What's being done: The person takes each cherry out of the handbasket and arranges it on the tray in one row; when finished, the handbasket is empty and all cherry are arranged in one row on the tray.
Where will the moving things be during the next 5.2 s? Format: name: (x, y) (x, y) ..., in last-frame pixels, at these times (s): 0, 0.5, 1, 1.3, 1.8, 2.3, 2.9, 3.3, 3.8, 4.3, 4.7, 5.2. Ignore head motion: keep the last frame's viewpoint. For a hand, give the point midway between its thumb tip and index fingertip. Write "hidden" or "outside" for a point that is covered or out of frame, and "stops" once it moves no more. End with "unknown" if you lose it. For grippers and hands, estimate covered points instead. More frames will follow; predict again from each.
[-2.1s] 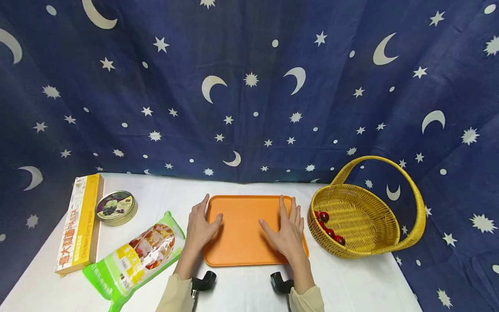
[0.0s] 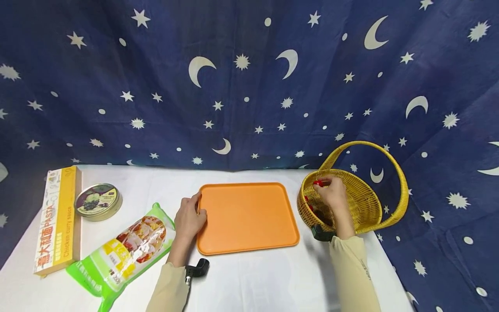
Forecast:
red cherry: (320, 183) (230, 196) (213, 202) stops
red cherry: (306, 199) (306, 199) (306, 199) (306, 199) (306, 199) (306, 199) (306, 199) (306, 199) (306, 197) (310, 185) (270, 187) (231, 199)
right hand: (317, 184) (230, 198) (213, 204) (212, 204) (215, 204) (252, 193) (316, 186) (311, 198) (308, 197) (311, 186) (272, 189) (232, 201)

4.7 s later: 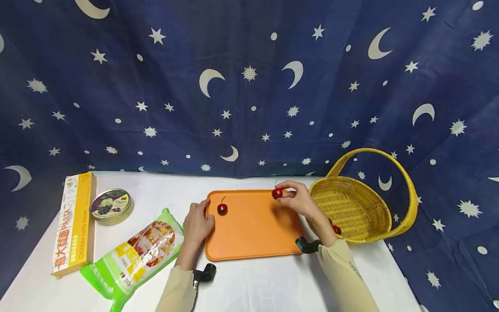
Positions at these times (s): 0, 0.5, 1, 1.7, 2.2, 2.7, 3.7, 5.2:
red cherry: (277, 193) (238, 205) (233, 207) stops
red cherry: (326, 221) (326, 221) (326, 221) (326, 221) (326, 221) (326, 221) (328, 220) (246, 203)
right hand: (279, 195) (239, 207) (234, 209) (240, 206) (286, 189) (326, 194) (329, 221) (246, 205)

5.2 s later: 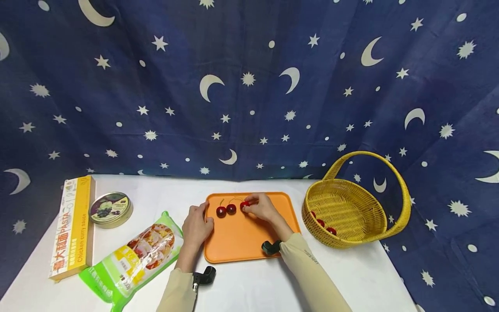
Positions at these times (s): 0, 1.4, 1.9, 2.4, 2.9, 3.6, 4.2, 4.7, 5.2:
red cherry: (313, 214) (313, 214) (313, 214) (313, 214) (315, 213) (314, 212) (317, 210) (318, 208) (315, 203)
right hand: (245, 207) (251, 205) (301, 189) (320, 208) (316, 215) (315, 216) (319, 211) (320, 211) (318, 206)

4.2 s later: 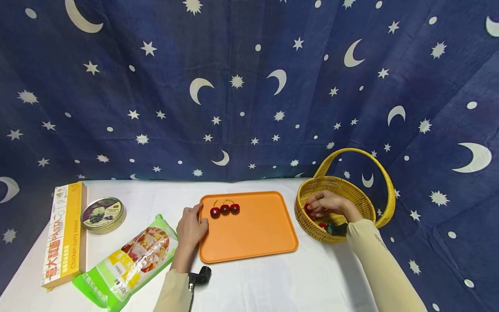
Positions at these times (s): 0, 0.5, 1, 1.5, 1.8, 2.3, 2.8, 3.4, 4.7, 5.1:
red cherry: (309, 207) (309, 205) (307, 200) (300, 191) (289, 190) (266, 192) (252, 201) (243, 205) stops
right hand: (310, 208) (312, 208) (309, 203) (302, 194) (291, 192) (267, 195) (253, 204) (245, 207) (246, 209) (248, 205)

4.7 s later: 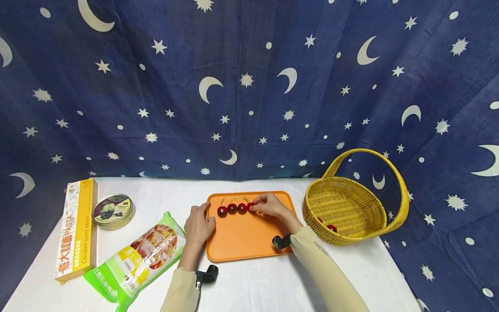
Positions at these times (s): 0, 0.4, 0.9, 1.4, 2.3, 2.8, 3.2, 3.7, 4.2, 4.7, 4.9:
red cherry: (320, 220) (320, 220) (320, 220) (320, 220) (318, 217) (319, 217) (320, 216) (328, 207) (314, 190) (268, 199) (264, 203)
right hand: (253, 208) (256, 205) (292, 191) (327, 199) (318, 216) (318, 219) (323, 219) (330, 206) (316, 191) (269, 200) (265, 204)

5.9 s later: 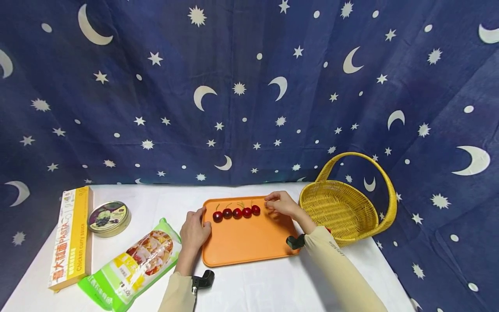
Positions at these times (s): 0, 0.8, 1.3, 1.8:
red cherry: (328, 231) (328, 231) (326, 229) (323, 221)
right hand: (267, 204) (325, 218) (328, 232) (325, 224)

